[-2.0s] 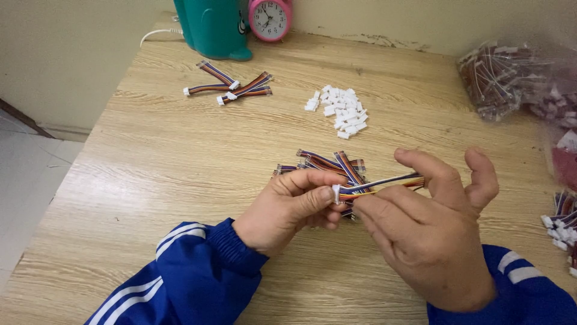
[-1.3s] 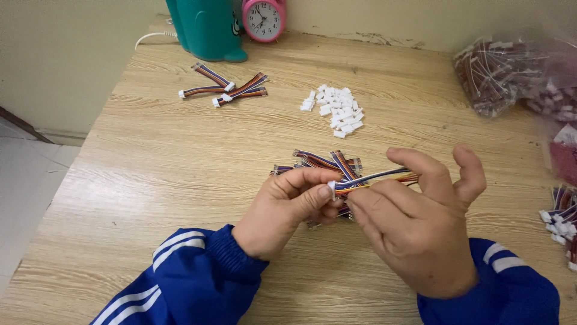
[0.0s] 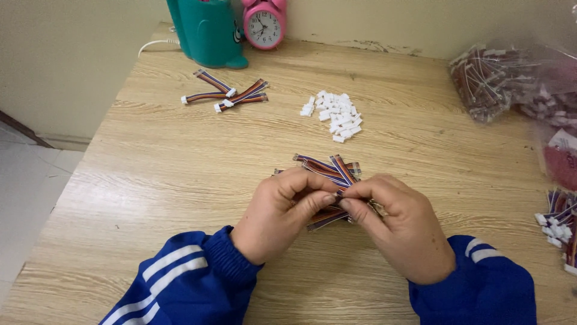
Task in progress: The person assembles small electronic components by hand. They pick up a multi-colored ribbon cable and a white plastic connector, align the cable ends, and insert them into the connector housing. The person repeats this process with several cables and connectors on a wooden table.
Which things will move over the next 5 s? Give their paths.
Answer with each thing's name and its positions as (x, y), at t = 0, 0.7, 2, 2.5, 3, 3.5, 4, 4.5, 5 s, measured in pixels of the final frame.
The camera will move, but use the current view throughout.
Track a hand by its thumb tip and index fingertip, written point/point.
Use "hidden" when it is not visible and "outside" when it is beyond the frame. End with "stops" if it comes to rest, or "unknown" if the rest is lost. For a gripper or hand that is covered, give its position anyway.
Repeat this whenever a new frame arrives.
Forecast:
multicolored ribbon cable with white connector: (343, 198) (347, 216) (346, 207) (340, 192) (331, 184) (341, 183) (342, 185) (346, 184) (340, 184)
left hand: (334, 198)/(337, 192) (333, 194)/(336, 196) (322, 181)/(326, 185) (314, 174)/(320, 172) (302, 167)/(307, 173) (314, 176)/(316, 176) (311, 175)/(316, 184) (318, 185)/(317, 194) (313, 181)/(305, 191)
right hand: (345, 206)/(345, 198) (349, 202)/(351, 211) (344, 204)/(341, 194) (365, 191)/(360, 188) (361, 186)/(356, 184) (369, 183)/(365, 180) (376, 177)/(373, 198) (379, 180)/(380, 196) (371, 186)/(368, 201)

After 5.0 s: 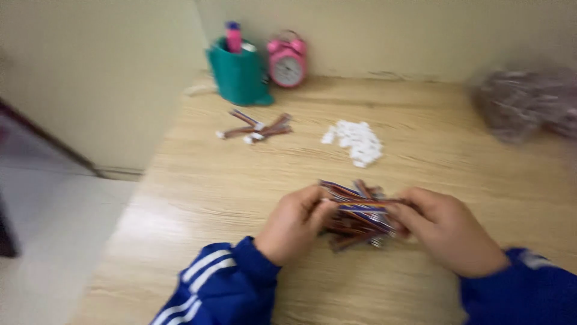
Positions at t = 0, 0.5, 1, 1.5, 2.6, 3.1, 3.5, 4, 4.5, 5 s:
multicolored ribbon cable with white connector: (362, 207) (262, 130) stops
multicolored ribbon cable: hidden hidden hidden hidden hidden (351, 217) (387, 188) (387, 208) (389, 215) (391, 208)
left hand: (334, 204)/(328, 213) (250, 138)/(227, 117) (345, 201)/(352, 189) (339, 206)/(347, 190) (324, 197)/(336, 180) (323, 192)/(333, 177) (367, 195)/(372, 176) (398, 200)/(395, 214) (394, 202)/(390, 212) (392, 201)/(389, 213)
right hand: (392, 209)/(390, 224) (385, 215)/(381, 204) (385, 239)/(391, 217) (387, 239)/(388, 223) (360, 247)/(366, 241) (362, 248)/(364, 246) (394, 183)/(400, 189) (409, 188)/(399, 174) (412, 191)/(409, 191) (405, 200)/(407, 208)

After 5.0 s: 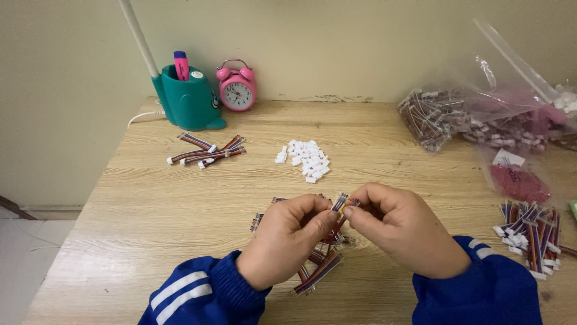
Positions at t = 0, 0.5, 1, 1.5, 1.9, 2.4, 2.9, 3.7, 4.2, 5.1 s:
multicolored ribbon cable: (335, 221) (340, 218) (342, 205) (344, 206) (347, 212) (343, 212) (344, 212) (345, 205) (340, 210) (362, 190)
left hand: (336, 215)/(334, 226) (342, 217)/(338, 232) (323, 207)/(325, 215) (323, 211)/(321, 214) (328, 216)/(325, 220) (315, 207)/(316, 211) (323, 213)/(329, 211) (294, 177)/(308, 183) (321, 205)/(321, 204) (307, 180)/(310, 174)
right hand: (347, 213)/(350, 219) (340, 211)/(342, 217) (364, 190)/(364, 204) (351, 202)/(357, 212) (341, 218)/(343, 220) (338, 214)/(348, 223) (340, 208)/(338, 217) (350, 204)/(347, 208) (344, 207)/(341, 211) (362, 186)/(361, 193)

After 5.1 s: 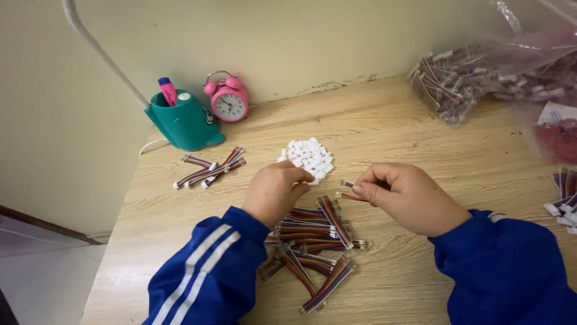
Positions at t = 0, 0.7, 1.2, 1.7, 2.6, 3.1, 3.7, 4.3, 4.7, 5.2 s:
multicolored ribbon cable: (361, 192) (358, 200) (330, 233) (317, 242) (317, 247) (321, 247) (323, 245) (321, 248) stops
white plastic connector: hidden hidden (287, 204) (283, 227) (296, 235) (298, 236) stops
left hand: (307, 187)/(309, 180) (314, 183)/(310, 181) (280, 204)/(289, 201) (273, 220)/(284, 227) (286, 230)/(297, 233) (291, 232)/(302, 232) stops
right hand: (359, 188)/(361, 196) (349, 192)/(352, 201) (316, 233)/(321, 240) (312, 238)/(316, 243) (313, 243)/(319, 251) (317, 239)/(330, 254) (317, 243)/(332, 256) (315, 244)/(329, 254) (320, 242)/(330, 257) (320, 246)/(330, 260)

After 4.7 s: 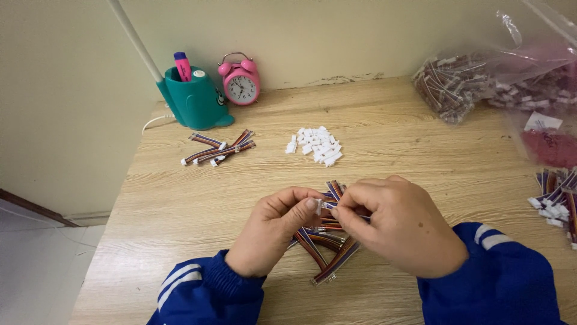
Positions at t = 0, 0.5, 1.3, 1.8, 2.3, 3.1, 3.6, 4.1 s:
right hand: (342, 206)/(350, 220) (342, 209)/(351, 222) (344, 209)/(355, 222) (339, 210)/(348, 222) (338, 210)/(351, 222) (334, 212)/(345, 223) (330, 203)/(334, 208) (330, 201)/(334, 209)

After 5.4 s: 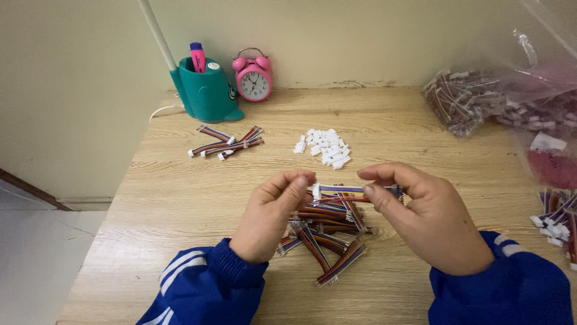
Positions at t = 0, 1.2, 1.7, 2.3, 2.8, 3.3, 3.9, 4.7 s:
multicolored ribbon cable: (355, 192) (341, 181) (351, 174) (329, 196) (339, 206) (333, 209) (336, 209) (342, 208)
white plastic connector: (316, 191) (300, 177) (309, 173) hidden hidden hidden hidden hidden
left hand: (303, 182)/(313, 178) (310, 183)/(314, 191) (321, 191)/(301, 159) (330, 202)/(331, 198) (336, 208)/(337, 209) (330, 206)/(330, 212) (327, 205)/(327, 211) (332, 209)/(329, 217)
right hand: (372, 191)/(362, 176) (373, 179)/(360, 166) (377, 176)/(375, 156) (356, 195)/(344, 180) (347, 198)/(344, 206) (340, 200)/(346, 209) (350, 196)/(357, 205) (344, 207)/(349, 213)

